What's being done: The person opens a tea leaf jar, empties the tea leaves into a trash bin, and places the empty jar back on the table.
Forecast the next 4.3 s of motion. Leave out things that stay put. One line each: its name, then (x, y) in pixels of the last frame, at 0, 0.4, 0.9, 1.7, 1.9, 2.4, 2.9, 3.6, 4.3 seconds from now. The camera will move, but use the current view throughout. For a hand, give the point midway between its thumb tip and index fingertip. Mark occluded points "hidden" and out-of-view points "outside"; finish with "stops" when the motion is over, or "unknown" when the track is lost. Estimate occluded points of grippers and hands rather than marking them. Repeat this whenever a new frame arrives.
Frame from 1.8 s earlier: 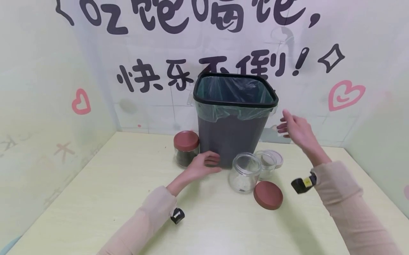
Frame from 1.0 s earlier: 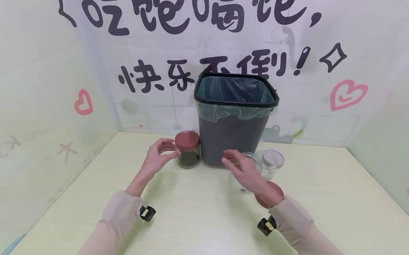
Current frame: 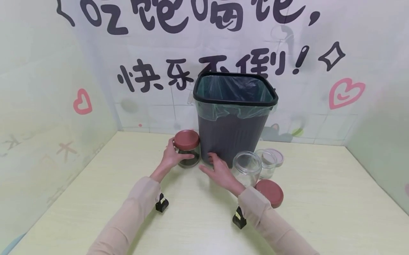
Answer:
clear glass tea jar: (188, 154) (188, 157) (192, 169) (207, 182) (208, 184) (213, 191) stops
red-brown round jar lid: (186, 139) (187, 142) (192, 153) (207, 166) (209, 169) (214, 174) stops
left hand: (179, 146) (179, 149) (185, 159) (201, 172) (204, 175) (211, 180) stops
right hand: (198, 159) (198, 158) (196, 159) (202, 165) (203, 167) (205, 171) (206, 173) stops

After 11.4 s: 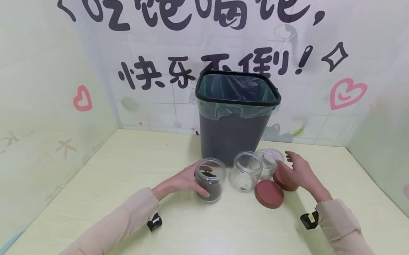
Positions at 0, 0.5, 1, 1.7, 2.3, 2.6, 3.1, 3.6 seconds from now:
clear glass tea jar: (210, 181) (187, 156) (170, 111) (183, 67) (198, 60) (202, 62) (208, 61) (212, 61)
left hand: (204, 178) (182, 154) (164, 110) (176, 68) (192, 61) (199, 59) (204, 62) (212, 63)
right hand: (276, 156) (276, 127) (274, 92) (259, 91) (262, 96) stops

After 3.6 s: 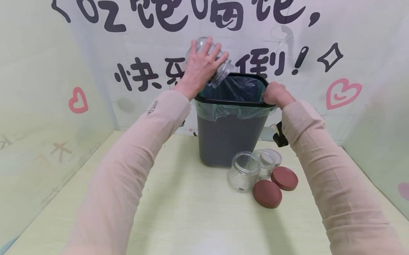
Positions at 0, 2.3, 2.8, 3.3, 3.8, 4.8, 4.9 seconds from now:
clear glass tea jar: (208, 62) (225, 71) (222, 74) (222, 76) (224, 77) (224, 66) (223, 63)
left hand: (209, 64) (222, 74) (221, 71) (223, 81) (217, 82) (221, 72) (221, 67)

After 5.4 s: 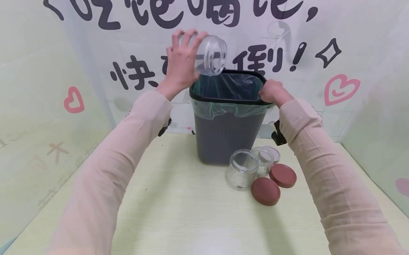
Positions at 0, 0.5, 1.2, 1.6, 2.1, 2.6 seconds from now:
clear glass tea jar: (203, 55) (176, 62) (167, 113) (179, 144) (200, 164) (210, 169)
left hand: (196, 54) (172, 60) (161, 110) (174, 143) (193, 163) (202, 167)

